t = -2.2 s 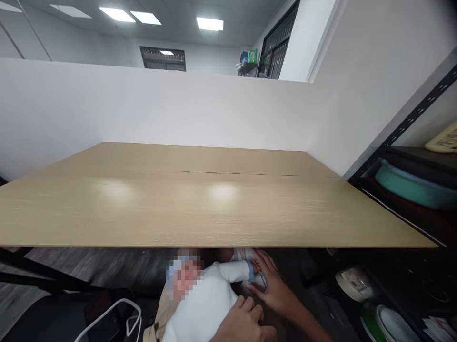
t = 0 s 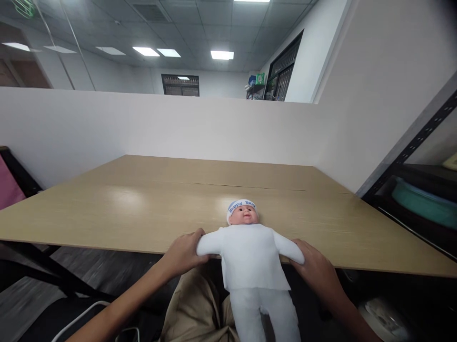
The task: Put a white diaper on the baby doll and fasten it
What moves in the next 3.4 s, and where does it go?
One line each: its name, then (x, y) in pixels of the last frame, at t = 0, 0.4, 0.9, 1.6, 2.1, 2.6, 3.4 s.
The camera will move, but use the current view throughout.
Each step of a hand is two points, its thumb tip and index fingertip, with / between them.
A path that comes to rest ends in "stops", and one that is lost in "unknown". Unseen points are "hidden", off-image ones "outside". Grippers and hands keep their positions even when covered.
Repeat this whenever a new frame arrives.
baby doll in white outfit: (255, 276) (249, 252) (238, 217) (232, 189) (229, 184) stops
left hand: (208, 255)/(204, 245) (208, 236)/(203, 229) (209, 207)/(203, 202) (211, 184)/(206, 179) (208, 180)/(204, 175) (201, 182)/(196, 177) (198, 180)/(196, 179)
right hand: (293, 255)/(290, 251) (278, 234)/(279, 233) (265, 209)/(266, 209) (253, 187)/(256, 187) (250, 182)/(252, 180) (254, 184)/(258, 180) (260, 185)/(262, 183)

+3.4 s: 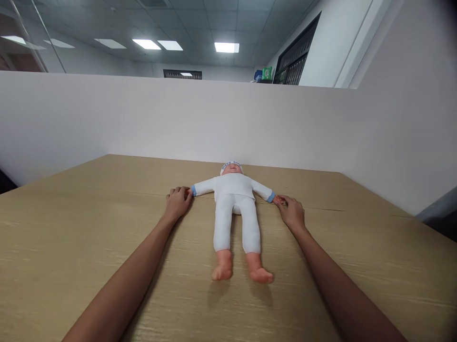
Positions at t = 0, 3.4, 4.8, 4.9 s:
baby doll in white outfit: (234, 199) (239, 210) (235, 196) (234, 192)
white diaper with orange print: hidden outside (235, 335) (238, 314)
right hand: (277, 201)/(279, 197) outside/(215, 306) (221, 335)/(216, 279) (220, 304)/(217, 262)

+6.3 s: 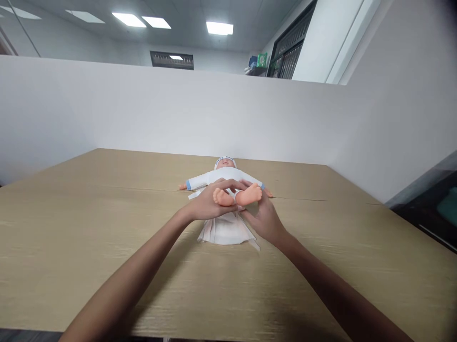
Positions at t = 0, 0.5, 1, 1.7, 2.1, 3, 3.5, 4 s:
baby doll in white outfit: (228, 184) (225, 194) stops
white diaper with orange print: (227, 224) (227, 224) (227, 224) (227, 224) (226, 218) (225, 194) (225, 207) (223, 208)
left hand: (245, 210)/(247, 193) (202, 238)/(209, 225) (195, 235)/(212, 231) (210, 241)/(212, 230) (211, 225)/(212, 225) (218, 176)/(220, 179) (212, 181)/(211, 188) (204, 194)/(202, 191)
right hand: (238, 206)/(239, 189) (263, 233)/(250, 234) (255, 234)/(248, 236) (245, 246)/(238, 224) (246, 226)/(237, 224) unknown

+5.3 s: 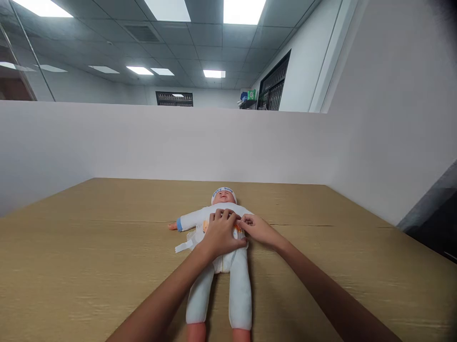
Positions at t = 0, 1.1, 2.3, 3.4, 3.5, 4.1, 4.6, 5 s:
left hand: (246, 241)/(240, 223) (192, 243)/(190, 237) (208, 222)/(207, 219) (218, 269)/(209, 271) (222, 269)/(210, 268) (218, 270)/(216, 268) (219, 270)/(213, 270) (218, 268)/(211, 258)
right hand: (236, 222)/(242, 229) (242, 241)/(237, 224) (215, 222)/(219, 229) (233, 264)/(238, 272) (232, 265)/(236, 273) (230, 280)/(227, 269) (227, 284)/(227, 267) (230, 271)/(230, 274)

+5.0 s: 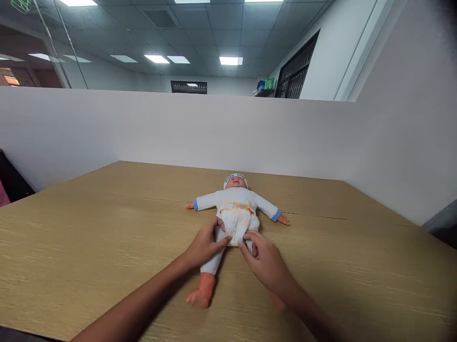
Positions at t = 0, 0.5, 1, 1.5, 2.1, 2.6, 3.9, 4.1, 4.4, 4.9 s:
left hand: (231, 239)/(224, 231) (229, 238)/(224, 231) (229, 237)/(224, 236) (229, 232)/(224, 233) (234, 236)/(233, 232) (234, 234)/(233, 231) (227, 225)/(222, 233) (226, 227)/(223, 231) (223, 231)/(221, 227) (212, 207)/(208, 196)
right hand: (241, 242)/(241, 246) (240, 244)/(239, 243) (235, 247)/(238, 242) (241, 240)/(245, 244) (242, 246)/(239, 246) (243, 240)/(245, 237) (245, 233)/(248, 237) (246, 233)/(249, 235) (253, 237)/(252, 235) (263, 212)/(267, 201)

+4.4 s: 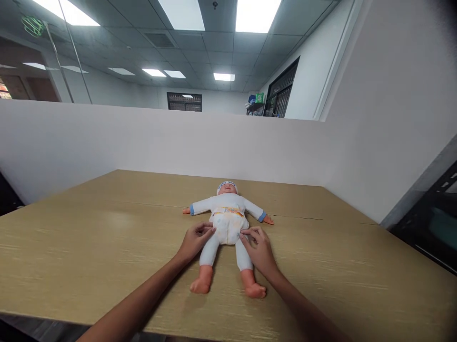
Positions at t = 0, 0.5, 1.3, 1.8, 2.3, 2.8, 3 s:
baby doll in white outfit: (228, 219) (229, 219) (243, 226) outside outside outside outside
white diaper with orange print: (228, 226) (230, 228) (246, 239) (261, 336) outside outside outside
left hand: (216, 229)/(215, 227) (207, 211)/(204, 202) (218, 211)/(209, 207) unknown
right hand: (241, 234)/(241, 234) (252, 214)/(255, 205) (260, 212)/(262, 208) outside outside outside outside

